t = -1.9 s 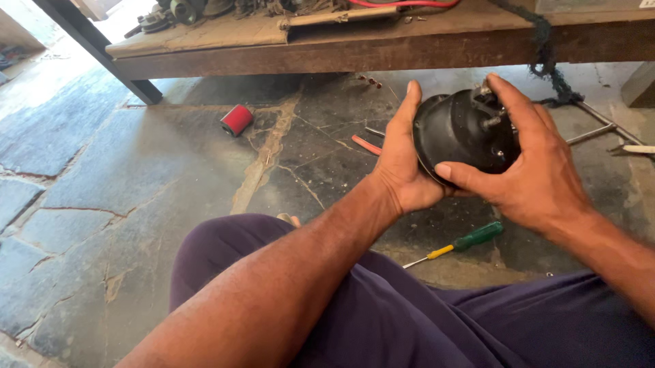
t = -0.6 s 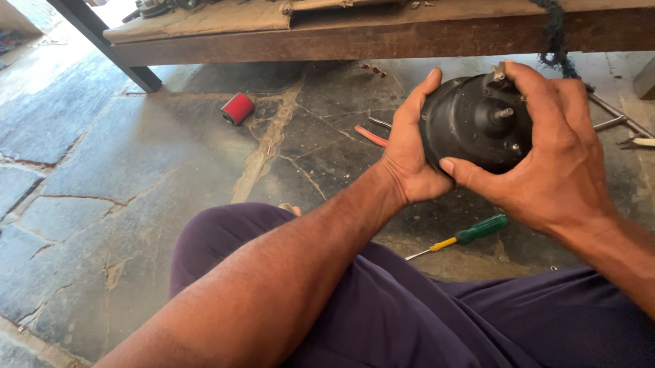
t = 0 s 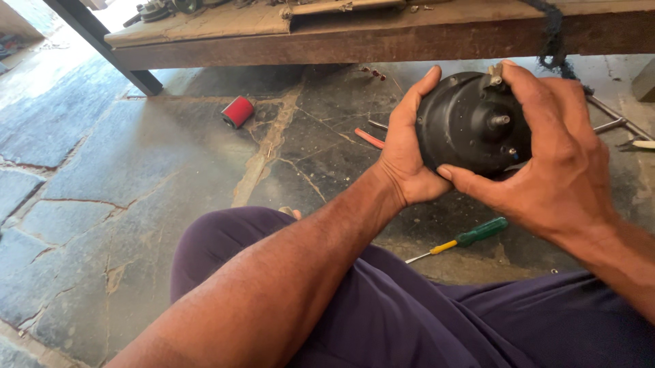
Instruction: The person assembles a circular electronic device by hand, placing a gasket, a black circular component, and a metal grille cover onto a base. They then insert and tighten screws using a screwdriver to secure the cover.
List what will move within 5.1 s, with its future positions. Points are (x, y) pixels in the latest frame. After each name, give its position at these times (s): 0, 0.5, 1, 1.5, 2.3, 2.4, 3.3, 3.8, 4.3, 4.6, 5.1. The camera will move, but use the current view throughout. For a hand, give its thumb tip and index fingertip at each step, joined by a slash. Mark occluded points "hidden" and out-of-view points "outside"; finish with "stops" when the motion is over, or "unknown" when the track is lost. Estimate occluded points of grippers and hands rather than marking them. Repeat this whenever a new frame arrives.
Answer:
black round horn base: (474, 124) (474, 129) (470, 168) (476, 187) (461, 192) stops
black diaphragm disc: hidden hidden (473, 163) (476, 182) (461, 184) stops
left hand: (433, 70)/(490, 86) (456, 78)/(492, 97) (511, 195)/(487, 104) (489, 230)/(473, 133) (423, 169)/(429, 159) (423, 168)/(426, 159) (423, 166)/(431, 161) (428, 163)/(434, 157) (426, 159)/(436, 156) (423, 163)/(435, 158) (428, 158)/(430, 160)
right hand: (452, 175)/(510, 67) (452, 174)/(511, 74) (497, 160)/(496, 163) (490, 181)/(494, 173) (493, 183)/(498, 173) (493, 183)/(498, 173) (494, 181)/(499, 175) (455, 230)/(485, 138) stops

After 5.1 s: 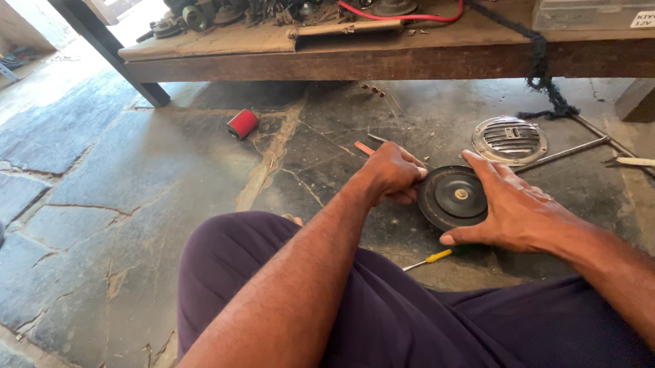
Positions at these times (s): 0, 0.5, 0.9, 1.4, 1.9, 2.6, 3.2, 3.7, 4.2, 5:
left hand: (425, 171)/(427, 174) (427, 170)/(424, 174) (427, 169)/(423, 173) (416, 167)/(421, 170) (409, 170)/(421, 165) (410, 175)/(421, 168) (411, 174)/(428, 171) (410, 169)/(423, 168) (410, 159)/(418, 159) (416, 155)/(421, 148)
right hand: (448, 244)/(475, 153) (445, 244)/(475, 151) (444, 244)/(476, 150) (444, 232)/(482, 145) (441, 219)/(477, 141) (446, 205)/(481, 135) (449, 214)/(473, 136) (464, 190)/(493, 123) (505, 148)/(532, 111) (493, 161)/(528, 120)

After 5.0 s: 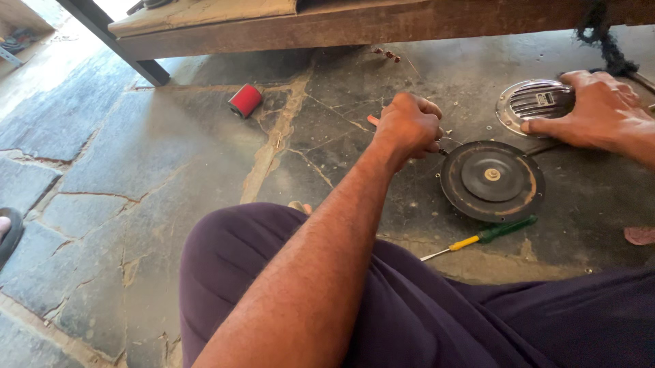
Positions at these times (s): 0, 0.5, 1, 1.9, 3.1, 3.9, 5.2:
chrome grille cover: (537, 107) (536, 111) (527, 112) (516, 117) (518, 123) (516, 128) (486, 107)
left hand: (436, 128)/(441, 119) (433, 126)/(439, 119) (436, 128)/(441, 121) (439, 120)/(445, 119) (428, 119)/(436, 117) (455, 118)/(458, 127) (428, 99)/(442, 105)
right hand: (522, 130)/(566, 81) (513, 140)/(569, 84) (508, 144)/(552, 88) (507, 145)/(547, 78) (550, 106)/(547, 115) (566, 105)/(555, 110) (568, 75)/(553, 86)

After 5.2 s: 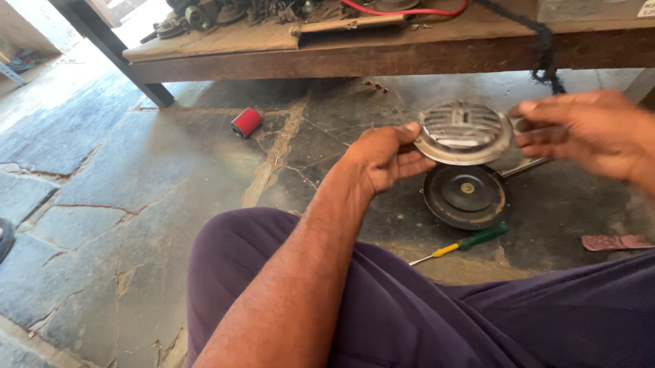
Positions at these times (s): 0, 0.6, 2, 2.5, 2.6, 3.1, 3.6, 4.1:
black round horn base: (466, 199) (466, 199) (466, 199) (452, 198) (450, 198) (452, 200) (467, 205) (461, 203)
black diaphragm disc: (466, 193) (466, 193) (466, 193) (437, 202) (437, 200) (449, 198) (467, 200) (465, 196)
chrome grille cover: (463, 132) (401, 122) (382, 165) stops
thin pale gasket ring: hidden (495, 151) (541, 183) (547, 180) stops
metal T-handle wrench: (527, 166) (527, 166) (527, 205) (633, 174) stops
left hand: (413, 125)/(425, 131) (367, 128)/(377, 127) (360, 146)/(354, 156) (431, 176)/(415, 177) (428, 180)/(408, 177) (432, 187)/(407, 197) (432, 187)/(426, 191) (429, 188)/(429, 188)
right hand: (531, 108)/(520, 117) (502, 177)/(528, 148) (522, 193)/(515, 181) (492, 164)/(506, 169) (492, 168)/(500, 173) (478, 195)/(482, 195) (464, 220)/(498, 161) (452, 239)/(467, 166)

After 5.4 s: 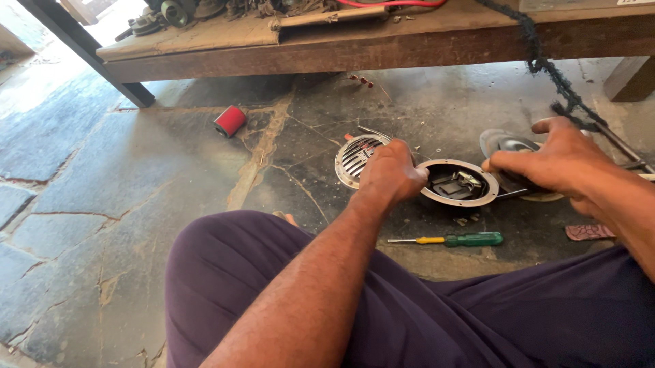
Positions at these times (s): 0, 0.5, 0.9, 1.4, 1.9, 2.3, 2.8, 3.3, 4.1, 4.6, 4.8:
black round horn base: (457, 186) (458, 186) (454, 187) (452, 200) (441, 214) (441, 208) (454, 213) (450, 211) (451, 223) stops
black diaphragm disc: (520, 159) (558, 201) (557, 213) stops
tan gasket ring with holes: (457, 183) (458, 183) (455, 183) (453, 196) (441, 214) (441, 207) (454, 212) (450, 211) (460, 211) (464, 211) (462, 223)
left hand: (425, 170)/(404, 157) (425, 164)/(406, 157) (416, 164)/(416, 174) (409, 178)/(409, 187) (397, 214)/(392, 223) (415, 195)/(396, 214) (427, 207)/(402, 221) (427, 192)/(411, 203) (433, 183)/(423, 191) (437, 167)/(425, 190) (436, 176)/(424, 190)
right hand: (488, 168)/(541, 131) (525, 221)/(562, 158) (483, 179)/(489, 188) (483, 198)/(485, 185) (462, 198)/(458, 182) (465, 191)/(461, 186) (473, 197)/(468, 186) (465, 193)/(467, 176) (472, 175)/(471, 166) (462, 171)/(460, 164) (452, 178)/(447, 170)

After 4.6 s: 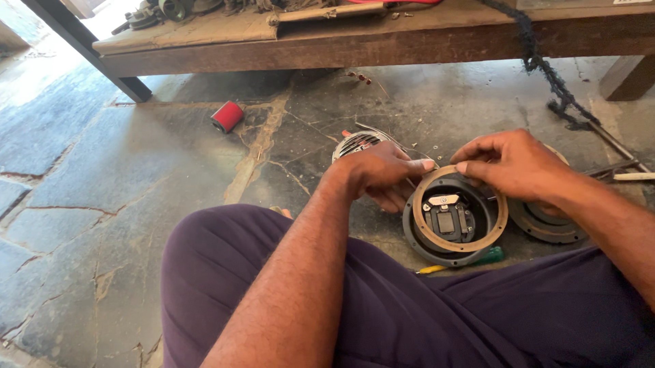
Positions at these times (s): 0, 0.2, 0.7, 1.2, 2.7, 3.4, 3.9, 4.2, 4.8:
black round horn base: (448, 222) (448, 220) (447, 220) (448, 222) (445, 198) stops
tan gasket ring with holes: (461, 209) (457, 220) (448, 220) (449, 222) (445, 197) stops
left hand: (433, 164)/(422, 188) (433, 173)/(421, 187) (428, 190)/(424, 189) (427, 187)/(427, 187) (418, 166)/(419, 160) (419, 158)/(414, 157) (401, 123)/(393, 127) (397, 119)/(388, 123) (394, 121)/(387, 122)
right hand: (459, 168)/(457, 162) (449, 175)/(443, 167) (451, 176)/(447, 160) (453, 183)/(448, 171) (470, 175)/(471, 163) (475, 156)/(490, 152) (529, 158)/(552, 120) (521, 165)/(553, 128) (518, 162)/(548, 146)

